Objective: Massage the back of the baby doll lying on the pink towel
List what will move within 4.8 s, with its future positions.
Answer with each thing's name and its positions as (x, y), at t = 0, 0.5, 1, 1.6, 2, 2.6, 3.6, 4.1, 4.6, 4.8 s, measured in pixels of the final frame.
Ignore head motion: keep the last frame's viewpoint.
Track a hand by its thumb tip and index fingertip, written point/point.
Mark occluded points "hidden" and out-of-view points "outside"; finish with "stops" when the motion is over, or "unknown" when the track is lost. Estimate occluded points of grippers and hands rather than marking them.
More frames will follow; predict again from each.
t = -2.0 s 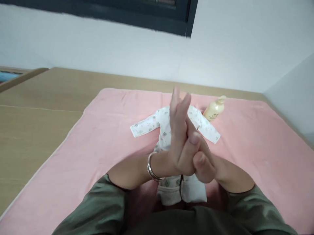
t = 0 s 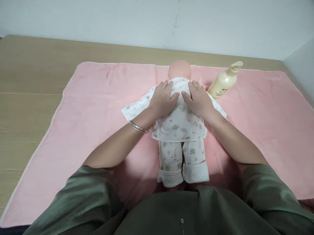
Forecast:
right hand: (181, 91)/(186, 82) (183, 91)/(186, 82) (182, 93)/(177, 86) (183, 94)/(179, 86) (181, 91)/(186, 80) (183, 95)/(186, 84) (183, 91)/(185, 82) (182, 93)/(183, 83) (182, 92)/(186, 82) (182, 98)/(185, 85)

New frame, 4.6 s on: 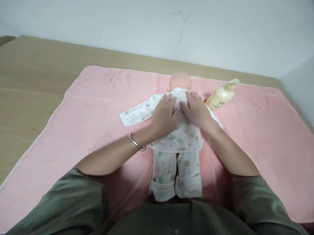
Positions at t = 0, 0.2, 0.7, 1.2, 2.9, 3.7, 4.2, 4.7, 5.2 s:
left hand: (176, 105)/(176, 95) (175, 102)/(173, 96) (178, 108)/(175, 97) (176, 104)/(174, 95) (216, 65)/(228, 76) (190, 88)/(204, 85) (163, 66)/(197, 64) (165, 91)/(173, 91) (168, 101)/(172, 94)
right hand: (181, 103)/(187, 93) (182, 108)/(185, 96) (182, 103)/(182, 94) (182, 107)/(182, 96) (222, 84)/(222, 77) (175, 112)/(183, 80) (165, 128)/(170, 91) (176, 107)/(175, 98) (178, 106)/(180, 95)

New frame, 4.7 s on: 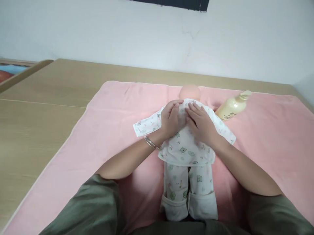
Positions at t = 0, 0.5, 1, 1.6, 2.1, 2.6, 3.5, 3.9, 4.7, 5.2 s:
left hand: (177, 103)/(184, 103) (179, 111)/(182, 104) (184, 113)/(181, 104) (187, 116)/(182, 104) (188, 117)/(183, 107) (187, 117)/(183, 106) (189, 118)/(184, 106) (188, 115)/(184, 107) (187, 116)/(180, 110) (184, 115)/(182, 108)
right hand: (187, 117)/(185, 109) (188, 116)/(190, 105) (191, 115)/(196, 104) (192, 115)/(196, 106) (193, 113)/(196, 108) (192, 117)/(197, 106) (193, 116)/(196, 105) (193, 113)/(195, 105) (195, 115)/(195, 111) (194, 118)/(196, 114)

